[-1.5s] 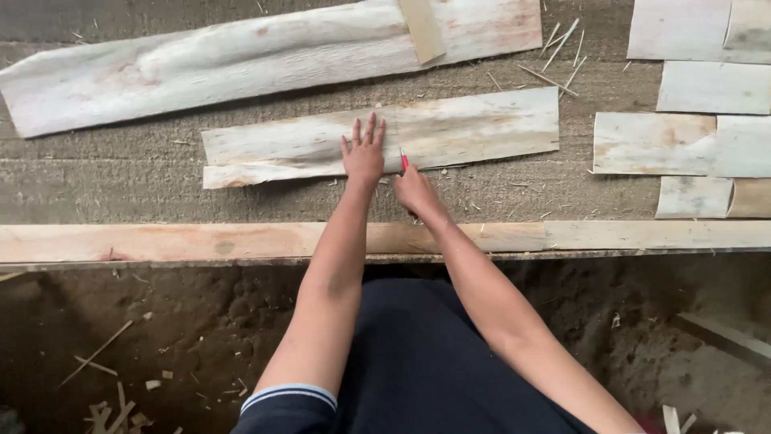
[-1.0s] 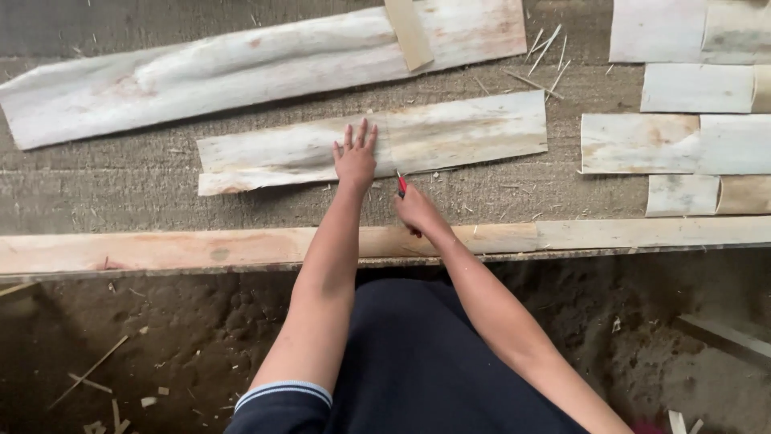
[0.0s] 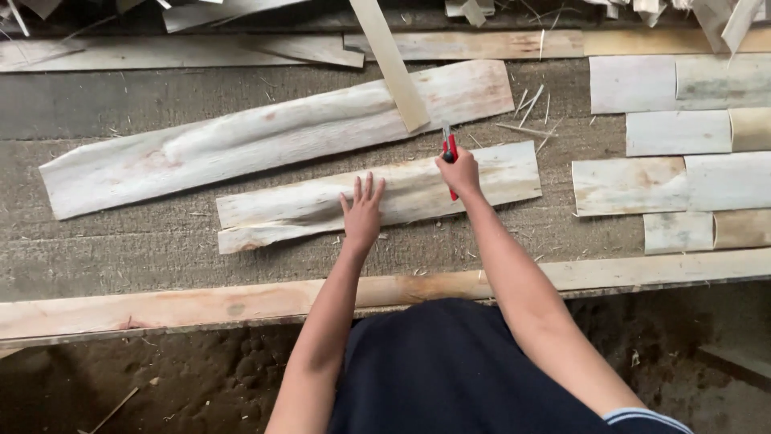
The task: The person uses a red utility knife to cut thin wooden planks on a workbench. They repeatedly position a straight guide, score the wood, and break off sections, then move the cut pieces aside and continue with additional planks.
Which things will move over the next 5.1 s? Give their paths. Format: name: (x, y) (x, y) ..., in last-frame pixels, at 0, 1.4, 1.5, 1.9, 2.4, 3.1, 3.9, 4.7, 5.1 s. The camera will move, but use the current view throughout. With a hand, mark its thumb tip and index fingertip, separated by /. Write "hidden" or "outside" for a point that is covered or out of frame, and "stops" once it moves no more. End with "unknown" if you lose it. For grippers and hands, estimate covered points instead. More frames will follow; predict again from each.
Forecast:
red utility knife: (451, 159) (433, 158) (425, 186) (412, 239) (445, 229) (415, 239) (410, 230) (425, 240) (438, 232)
narrow wooden guide strip: (383, 48) (400, 83) (390, 113) (377, 177) (379, 185) (380, 185) (378, 183) (388, 181) (407, 167)
left hand: (379, 217)/(383, 181) (389, 216)/(380, 182) (378, 205)/(373, 181) (383, 206)/(368, 178) (379, 207)/(367, 176) (387, 213)/(384, 179) (388, 213)/(384, 177) (343, 174)/(335, 157) (327, 148)/(306, 161)
right hand: (436, 159)/(442, 163) (412, 163)/(422, 160) (410, 187)/(416, 183) (398, 246)/(400, 237) (427, 224)/(434, 225) (398, 241)/(403, 238) (397, 241)/(405, 242) (408, 241)/(413, 237) (417, 233)/(423, 230)

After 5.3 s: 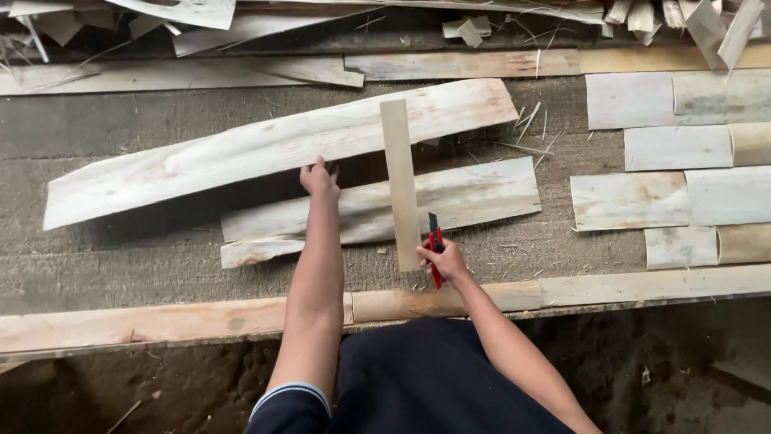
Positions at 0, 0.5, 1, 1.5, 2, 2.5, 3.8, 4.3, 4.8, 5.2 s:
red utility knife: (436, 248) (431, 246) (421, 252) (418, 257) (415, 256) (414, 254) (415, 231) (395, 192) (391, 194) (399, 226)
narrow wooden guide strip: (401, 186) (392, 186) (385, 196) (381, 202) stops
long pinkish-white veneer sheet: (284, 147) (269, 94) (290, 103) stops
left hand: (319, 156)/(310, 161) (315, 114)/(304, 118) (380, 194)/(379, 175) (390, 233)/(390, 197) (390, 236)/(389, 197) (391, 233)/(388, 194) (389, 229)/(384, 193) (389, 229)/(384, 193) (386, 213)/(385, 192) (388, 229)/(384, 192)
right hand: (416, 250)/(422, 247) (413, 249)/(418, 246) (402, 253)/(406, 250) (399, 260)/(404, 256) (397, 262)/(402, 257) (398, 258)/(402, 258) (403, 245)/(409, 249) (390, 204)/(399, 204) (384, 209)/(393, 207) (397, 242)/(405, 238)

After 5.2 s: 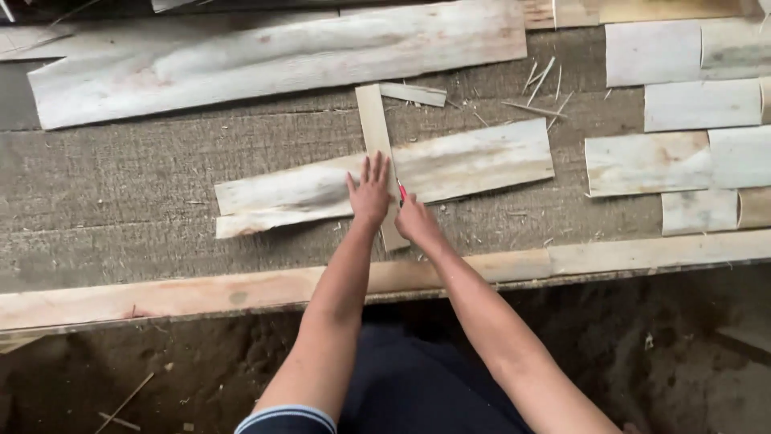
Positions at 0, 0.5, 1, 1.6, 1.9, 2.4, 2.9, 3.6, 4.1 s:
red utility knife: (402, 194) (414, 229) (405, 164) (397, 158) (400, 180) (410, 221) (416, 189) (398, 159) (398, 158)
left hand: (391, 198)/(387, 159) (393, 194)/(388, 155) (391, 196)/(389, 158) (387, 182)/(390, 158) (395, 189)/(390, 160) (393, 195)/(388, 161) (393, 196)/(390, 161) (387, 190)/(391, 162) (385, 183)/(391, 161)
right hand: (401, 210)/(409, 207) (406, 240)/(417, 242) (399, 176)/(407, 177) (391, 170)/(401, 171) (395, 189)/(407, 188) (404, 231)/(414, 232) (406, 205)/(414, 206) (392, 169)/(403, 172) (392, 168)/(402, 171)

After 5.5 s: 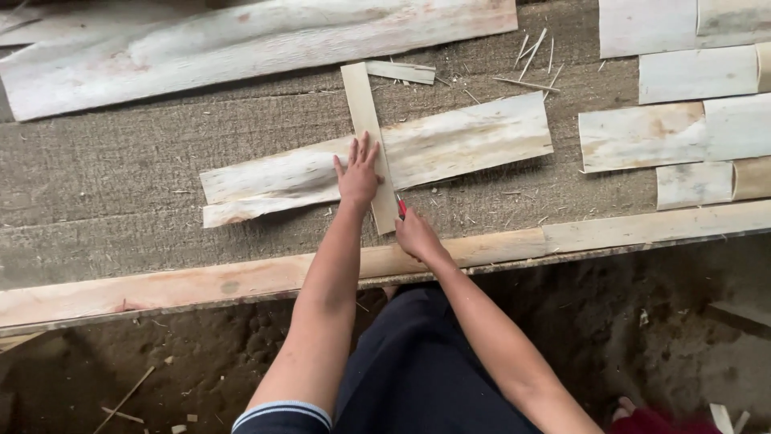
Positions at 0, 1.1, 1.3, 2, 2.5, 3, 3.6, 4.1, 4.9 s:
red utility knife: (401, 210) (384, 156) (394, 196) (445, 225) (449, 224) (441, 228) stops
narrow wooden guide strip: (370, 148) (372, 147) (371, 147) (373, 148) (366, 140) (300, 109) stops
brown-stained veneer plank: (378, 159) (378, 159) (378, 159) (378, 159) (378, 159) (378, 159) (383, 158) (370, 149) (361, 151)
left hand: (383, 181)/(377, 144) (383, 173)/(379, 144) (381, 179)/(378, 143) (393, 168)/(361, 142) (377, 166)/(353, 132) (363, 175)/(355, 139) (366, 193)/(373, 140) (357, 182)/(362, 136) (363, 180)/(375, 146)
right hand: (397, 218)/(405, 223) (385, 169)/(395, 170) (391, 205)/(401, 204) (439, 231)/(438, 213) (431, 212)/(435, 203) (422, 184)/(437, 183) (436, 173)/(446, 169) (429, 157)/(428, 157) (384, 151)/(393, 169)

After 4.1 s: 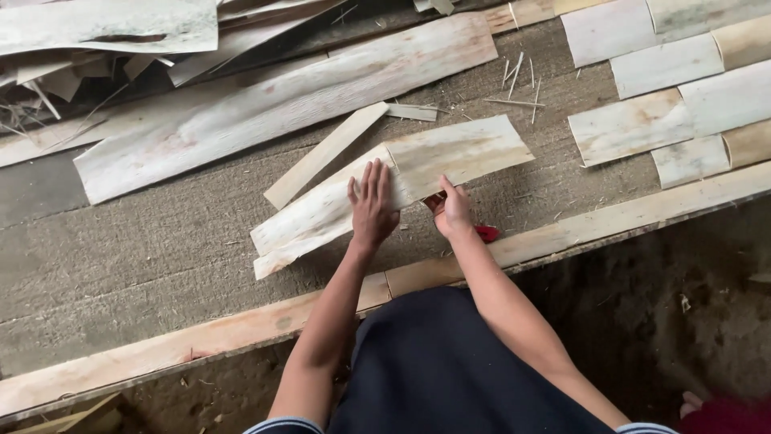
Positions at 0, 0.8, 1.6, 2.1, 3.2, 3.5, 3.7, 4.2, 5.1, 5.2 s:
red utility knife: (483, 233) (483, 233) (483, 233) (483, 233) (483, 233) (483, 233) (456, 227) (439, 197) (360, 161) (360, 162)
brown-stained veneer plank: (394, 176) (389, 178) (394, 178) (398, 165) (388, 188) (375, 190) (375, 187) (374, 187) (369, 189) (368, 188)
left hand: (387, 207)/(386, 165) (391, 204)/(397, 173) (384, 201)/(404, 164) (391, 171)/(393, 171) (378, 161)/(374, 167) (362, 167)/(362, 171) (362, 172)/(361, 167) (354, 163)/(355, 157) (366, 200)/(358, 178) (373, 209)/(357, 175)
right hand: (446, 175)/(444, 175) (409, 174)/(418, 188) (458, 169)/(446, 181) (435, 169)/(439, 150) (403, 146)/(412, 141) (446, 218)/(449, 200) (456, 244)/(461, 217) (435, 198)/(437, 203) (364, 180)/(377, 183) (362, 182)/(375, 186)

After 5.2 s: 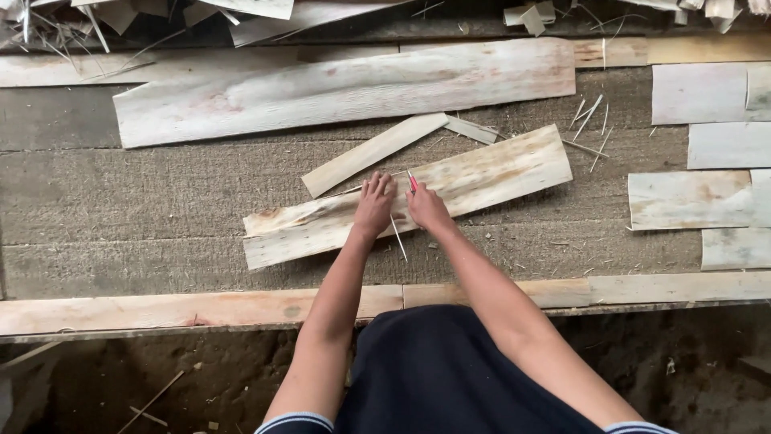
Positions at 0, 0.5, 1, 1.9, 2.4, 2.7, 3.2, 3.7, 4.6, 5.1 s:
red utility knife: (413, 184) (411, 185) (411, 185) (410, 191) (451, 235) (480, 246) (495, 247) (503, 251) stops
brown-stained veneer plank: (405, 200) (404, 201) (405, 200) (404, 200) (332, 220) stops
left hand: (404, 221)/(397, 183) (404, 240)/(397, 185) (405, 239)/(398, 184) (404, 239)/(397, 184) (401, 234)/(396, 183) (400, 233)/(395, 188) (392, 220)/(397, 191) (392, 227)/(396, 194) stops
right hand: (403, 196)/(414, 201) (400, 195)/(412, 200) (402, 195)/(412, 200) (402, 205)/(412, 206) (441, 242)/(447, 239) (480, 251)/(478, 240) (488, 245)/(496, 231) (504, 202)/(522, 179) (492, 214)/(512, 177) (499, 201)/(516, 178)

